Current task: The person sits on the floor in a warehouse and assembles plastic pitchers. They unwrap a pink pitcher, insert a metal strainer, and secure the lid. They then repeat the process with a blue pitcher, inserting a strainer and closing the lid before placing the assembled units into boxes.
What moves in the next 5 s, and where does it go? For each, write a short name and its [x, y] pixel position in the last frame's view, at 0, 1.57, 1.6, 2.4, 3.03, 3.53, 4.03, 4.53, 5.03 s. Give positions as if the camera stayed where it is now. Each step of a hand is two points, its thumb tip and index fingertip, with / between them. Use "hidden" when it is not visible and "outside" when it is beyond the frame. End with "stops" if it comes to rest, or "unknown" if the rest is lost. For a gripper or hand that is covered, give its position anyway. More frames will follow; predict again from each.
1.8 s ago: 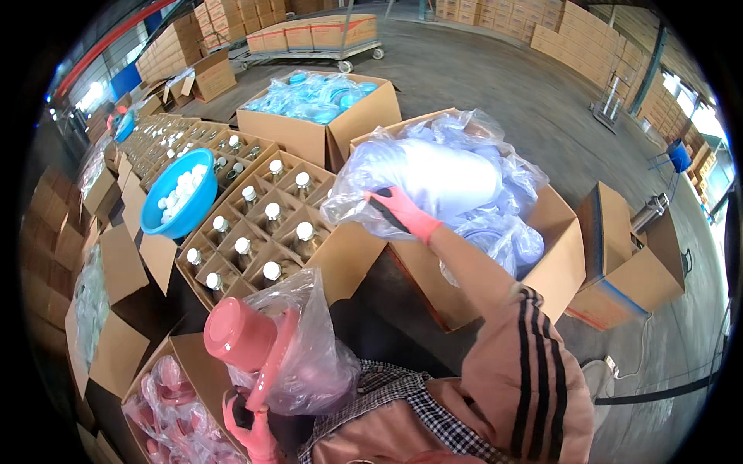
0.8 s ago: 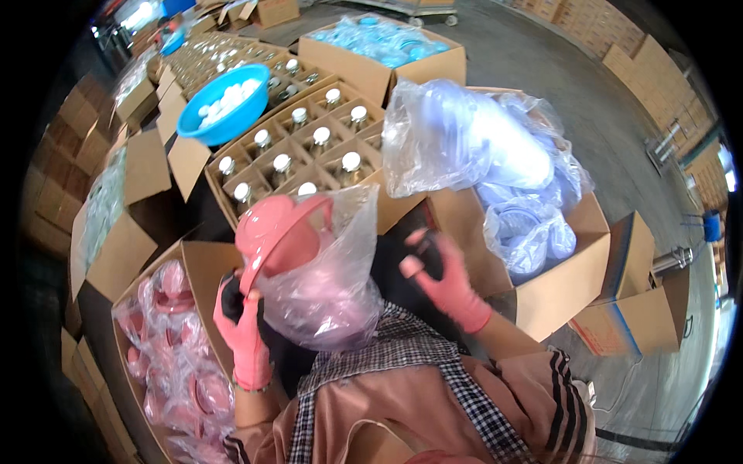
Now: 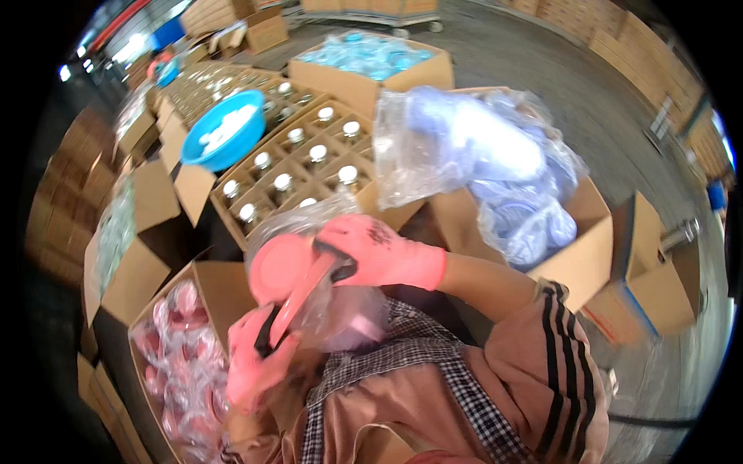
pink pitcher in plastic bag: [319, 290] [593, 171] [594, 176] [578, 204] stops
lavender pitcher body: [478, 137] [478, 137] [478, 137] [476, 136] [273, 184] [245, 279] [304, 282] [325, 281] [339, 257]
clear plastic bag: [427, 144] [427, 144] [427, 144] [420, 140] [265, 160] [240, 283] [317, 295] [342, 315] [336, 292]
left hand: [291, 337]/[270, 307] [272, 252]/[266, 232] [274, 254]/[267, 234] [337, 291]/[326, 263] [322, 272]/[269, 226] [248, 359]/[210, 319] [333, 388]/[306, 348] [347, 348]/[334, 326] [337, 322]/[322, 300]
right hand: [335, 286]/[316, 236] [635, 149]/[642, 156] [632, 158]/[640, 167] [439, 152]/[453, 133] [283, 32]/[258, 63] [299, 251]/[280, 233] [354, 298]/[341, 252] [374, 283]/[356, 166] [362, 238]/[332, 112]

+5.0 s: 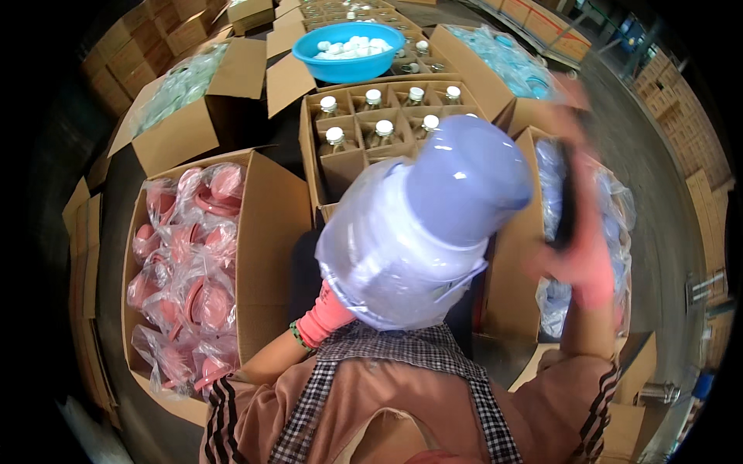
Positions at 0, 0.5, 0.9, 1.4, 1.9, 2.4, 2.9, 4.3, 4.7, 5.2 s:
lavender pitcher body: [412, 232] [435, 236] [440, 240] [448, 244] [431, 259] [404, 194] [317, 200] [364, 248] [361, 240] [361, 240]
clear plastic bag: [389, 261] [408, 252] [420, 236] [424, 249] [382, 270] [327, 260] [321, 304] [345, 310] stops
round lavender lid with black center: hidden hidden hidden hidden hidden [311, 167] [280, 127] [360, 189] [308, 126] [306, 165]
left hand: [373, 289]/[373, 262] [389, 292]/[389, 261] [418, 280]/[412, 244] [375, 294]/[363, 272] [326, 302]/[326, 288] [300, 293]/[292, 287] [290, 305]/[282, 292] [346, 195]/[338, 169] [300, 155]/[292, 144] [286, 183]/[295, 173]
right hand: [503, 249]/[554, 126] [507, 213]/[502, 144] [432, 328]/[412, 286] [548, 237]/[547, 197] [428, 295]/[403, 260] [446, 177]/[467, 153] [334, 268]/[350, 248] [402, 171]/[396, 163] [393, 144]/[415, 101] [388, 183]/[397, 159]

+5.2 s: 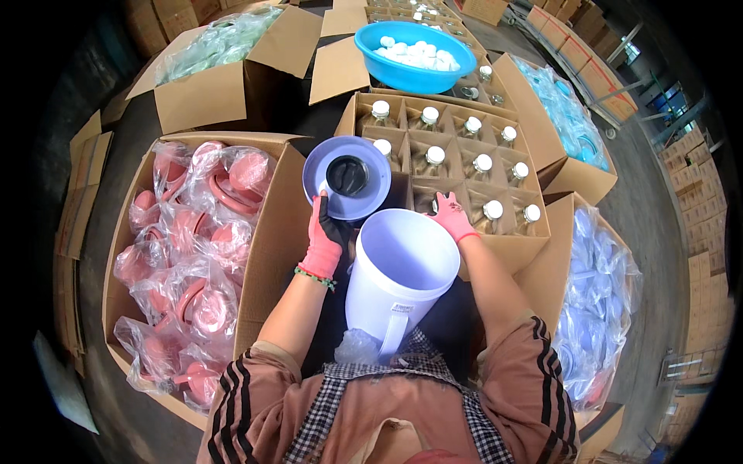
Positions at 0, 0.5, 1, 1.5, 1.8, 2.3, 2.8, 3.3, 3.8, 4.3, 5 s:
lavender pitcher body: [397, 282] [397, 282] [397, 282] [397, 282] [397, 282] [388, 280] [393, 295] [391, 296] [391, 296] [394, 297] [394, 316]
round lavender lid with black center: [346, 177] [352, 177] [303, 184] [228, 197] [272, 190] [295, 225] [310, 238] [392, 188] [405, 214] [400, 235] [401, 260]
silver glass liner: [435, 210] [429, 204] [485, 148] [344, 113] [401, 159] [399, 213] [397, 260] [395, 254] [395, 254] hidden hidden
left hand: [320, 193]/[331, 182] [328, 194]/[336, 186] [293, 193]/[312, 182] [253, 171]/[279, 150] [292, 175]/[327, 161] [325, 204]/[347, 195] [338, 212]/[348, 195] [381, 249]/[340, 204] [391, 245]/[392, 200] [346, 196]/[371, 207] [359, 311]/[378, 249]
right hand: [423, 215]/[438, 191] [425, 215]/[440, 188] [560, 116]/[566, 111] [421, 237]/[437, 181] [451, 197]/[438, 197] [426, 239]/[437, 218] [411, 265]/[413, 233] [413, 224]/[400, 210] [444, 186]/[416, 184] [453, 228]/[433, 209] [429, 308]/[435, 273]

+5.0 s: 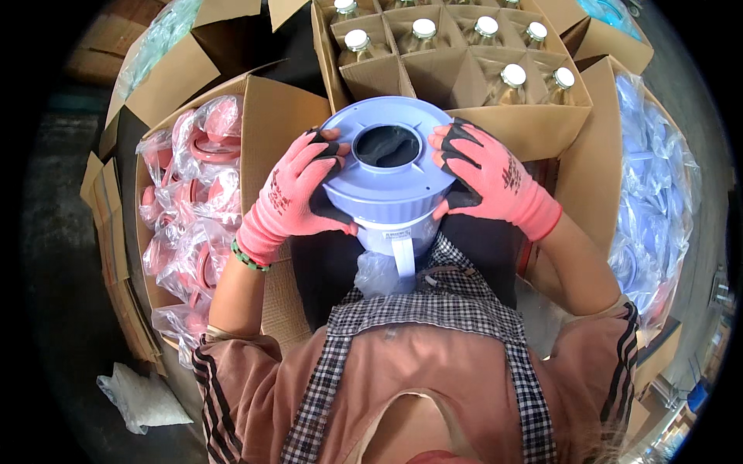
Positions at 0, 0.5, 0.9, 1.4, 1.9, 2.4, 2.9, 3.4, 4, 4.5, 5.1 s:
lavender pitcher body: [397, 226] [392, 231] [393, 232] [394, 242] [401, 237] [386, 223] [378, 222] [393, 217] [404, 208] [458, 190] [385, 230]
clear plastic bag: [381, 274] [381, 274] [381, 274] [381, 274] [381, 274] [381, 274] [381, 274] [381, 274] [381, 274] [262, 244] [183, 225]
round lavender lid with black center: [388, 153] [388, 149] [391, 150] [392, 157] [392, 153] [387, 146] [423, 150] [438, 154] [439, 146] [562, 95] [406, 158]
left hand: [355, 228]/[346, 149] [337, 205]/[328, 159] [354, 223]/[342, 175] [360, 238]/[353, 194] [400, 246]/[369, 166] [318, 140]/[329, 122] [330, 125]/[359, 130] [347, 129]/[372, 138] [357, 148]/[380, 146] [160, 251]/[169, 225] [139, 334]/[129, 306]
right hand: [445, 208]/[441, 160] [436, 216]/[429, 154] [438, 215]/[437, 164] [441, 225]/[436, 181] [483, 85]/[457, 68] [443, 128]/[428, 113] [444, 154]/[442, 124] [399, 174]/[408, 170] [411, 252]/[410, 262] [511, 251]/[506, 253] [426, 272]/[438, 256]

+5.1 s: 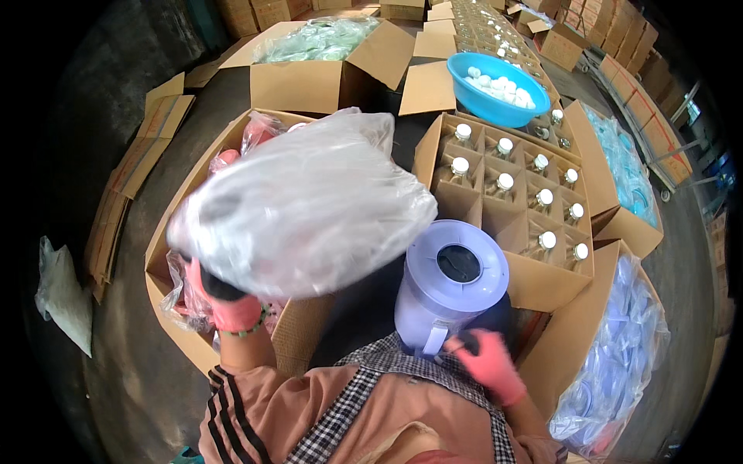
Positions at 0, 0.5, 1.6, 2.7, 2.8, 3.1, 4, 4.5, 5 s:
lavender pitcher body: [439, 302] [445, 296] [445, 296] [432, 231] [430, 224] [456, 253] [468, 193] [404, 258] [397, 259]
clear plastic bag: [308, 206] [465, 193] [490, 127] [453, 202] [460, 197] [478, 239] [543, 198] [441, 288] [453, 291]
round lavender lid with black center: [457, 266] hidden [460, 252] [445, 141] [448, 123] [481, 168] hidden hidden hidden
left hand: [196, 247]/[203, 218] [255, 235]/[293, 217] [363, 101]/[372, 85] [400, 248]/[410, 255] [394, 240]/[404, 244] [422, 306]/[414, 271] [408, 345]/[412, 305] [350, 301]/[346, 239] [420, 371]/[418, 301]
right hand: [454, 340]/[461, 336] [488, 243]/[493, 224] [523, 210]/[525, 186] [473, 299]/[474, 282] [472, 306]/[473, 289] [507, 298]/[506, 273] [550, 215]/[561, 199] [458, 326]/[484, 280] [431, 334]/[441, 290]

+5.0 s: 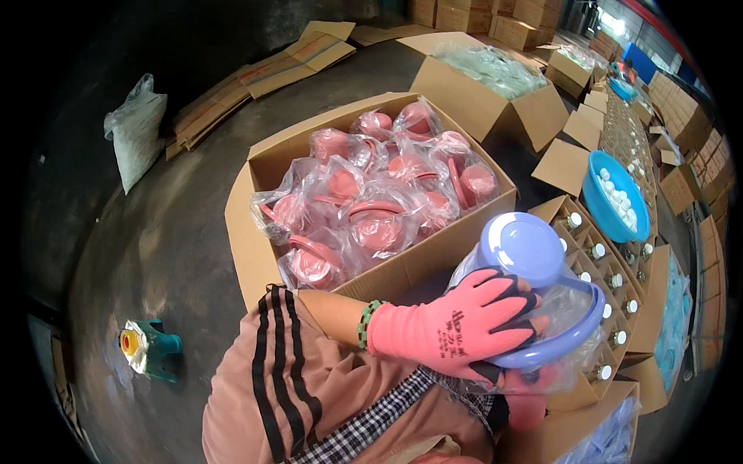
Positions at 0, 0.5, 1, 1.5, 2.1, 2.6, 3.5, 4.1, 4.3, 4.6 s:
lavender pitcher body: [517, 284] [514, 303] [468, 160] [259, 97] [275, 137] [273, 149] [284, 170] [312, 192] [376, 244] [376, 244]
clear plastic bag: [540, 331] [543, 363] [441, 137] [259, 97] [276, 137] [275, 154] [291, 174] hidden hidden hidden
pink pitcher in plastic bag: [288, 213] [288, 213] [288, 213] [288, 213] [288, 213] [288, 213] [288, 213] [317, 158] [557, 206] [579, 280]
left hand: [489, 376]/[531, 318] [480, 392]/[536, 312] outside [221, 48]/[217, 43] [214, 87]/[215, 86] [250, 122]/[247, 120] [290, 210]/[293, 184] [301, 93]/[320, 67] [451, 17]/outside [643, 281]/[691, 279]
right hand: [496, 357]/[526, 327] [502, 374]/[536, 345] [571, 359]/[576, 346] [538, 357]/[544, 351] [514, 327]/[522, 311] [513, 331]/[520, 317] [629, 401]/[624, 362] [534, 371]/[551, 340] [482, 319]/[544, 264] [521, 339]/[558, 314]

